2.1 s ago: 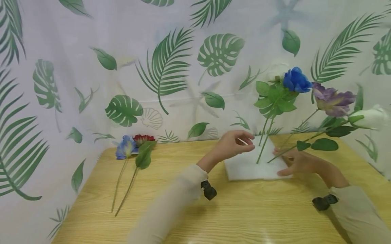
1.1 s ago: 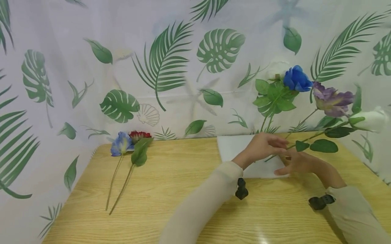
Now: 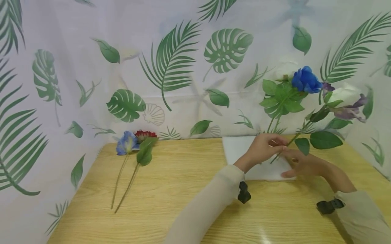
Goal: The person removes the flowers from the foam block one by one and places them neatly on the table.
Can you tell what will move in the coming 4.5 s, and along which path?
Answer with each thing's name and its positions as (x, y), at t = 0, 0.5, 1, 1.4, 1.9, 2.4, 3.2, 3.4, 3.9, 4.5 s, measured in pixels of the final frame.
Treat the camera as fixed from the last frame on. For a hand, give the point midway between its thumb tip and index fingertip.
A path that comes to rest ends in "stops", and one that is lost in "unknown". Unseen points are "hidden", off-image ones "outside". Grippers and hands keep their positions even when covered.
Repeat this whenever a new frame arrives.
white rosebud with dark green leaves: (312, 121) (297, 114) (293, 111) (285, 108) (267, 100) (244, 97) (210, 107) (203, 113) (179, 122) (163, 134)
left hand: (285, 143) (279, 142) (278, 141) (278, 135) (263, 128) (243, 127) (211, 135) (204, 138) (183, 143) (167, 153)

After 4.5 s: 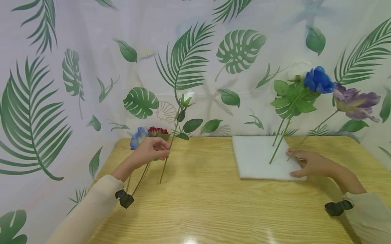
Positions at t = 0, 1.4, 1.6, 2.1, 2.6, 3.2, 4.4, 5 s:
white rosebud with dark green leaves: (175, 131) (164, 157) (164, 158) (163, 161) (161, 160) (162, 162) (164, 160) (164, 160)
left hand: (178, 149) (167, 164) (166, 166) (167, 166) (165, 167) (166, 167) (173, 154) (207, 144)

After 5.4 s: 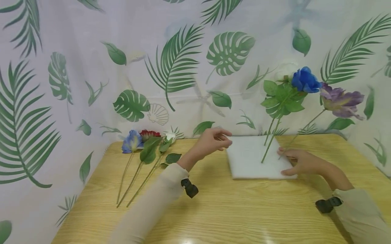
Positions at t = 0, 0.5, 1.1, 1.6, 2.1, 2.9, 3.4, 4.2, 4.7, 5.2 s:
large white rose with light green leaves: (281, 112) (281, 112) (281, 112) (280, 112) (281, 111) (294, 114) (292, 112) (291, 113) (298, 115) (302, 118)
blue rose with green leaves: (291, 98) (291, 98) (291, 98) (291, 98) (289, 100) (293, 108) (291, 107) (290, 107) (293, 108) (291, 111)
left hand: (235, 138) (257, 141) (266, 142) (272, 141) (272, 140) (275, 142) (273, 142) (273, 144) (275, 145) (275, 147)

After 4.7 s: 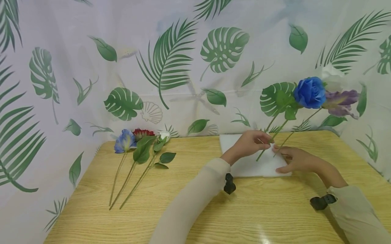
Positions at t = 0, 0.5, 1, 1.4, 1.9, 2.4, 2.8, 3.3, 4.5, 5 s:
large white rose with light green leaves: (293, 113) (297, 115) (290, 111) (279, 109) (273, 107) (267, 107) (265, 107) (262, 106) (249, 98) (252, 98)
blue rose with green leaves: (288, 106) (286, 109) (299, 110) stops
left hand: (270, 142) (270, 145) (267, 145) (265, 143) (264, 142) (262, 138) (262, 135) (261, 133) (258, 125) (252, 129)

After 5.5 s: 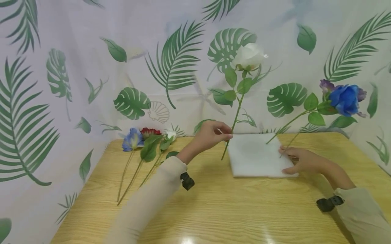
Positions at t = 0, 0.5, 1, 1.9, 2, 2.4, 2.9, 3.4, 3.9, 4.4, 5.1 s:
large white rose with light green leaves: (241, 101) (211, 111) (188, 125) (177, 155) (177, 156) (176, 166) (176, 168) (172, 168) stops
left hand: (235, 134) (205, 139) (186, 150) (178, 166) (178, 168) (179, 173) (179, 175) (175, 175) stops

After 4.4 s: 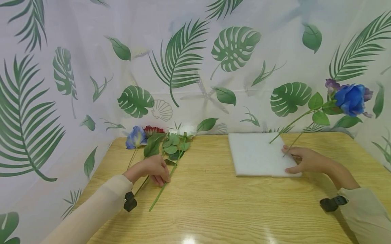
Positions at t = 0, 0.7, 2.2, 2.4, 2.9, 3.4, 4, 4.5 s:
left hand: (177, 174) (178, 173) (204, 146) (216, 143) (253, 140) (272, 132) (284, 128) (288, 128)

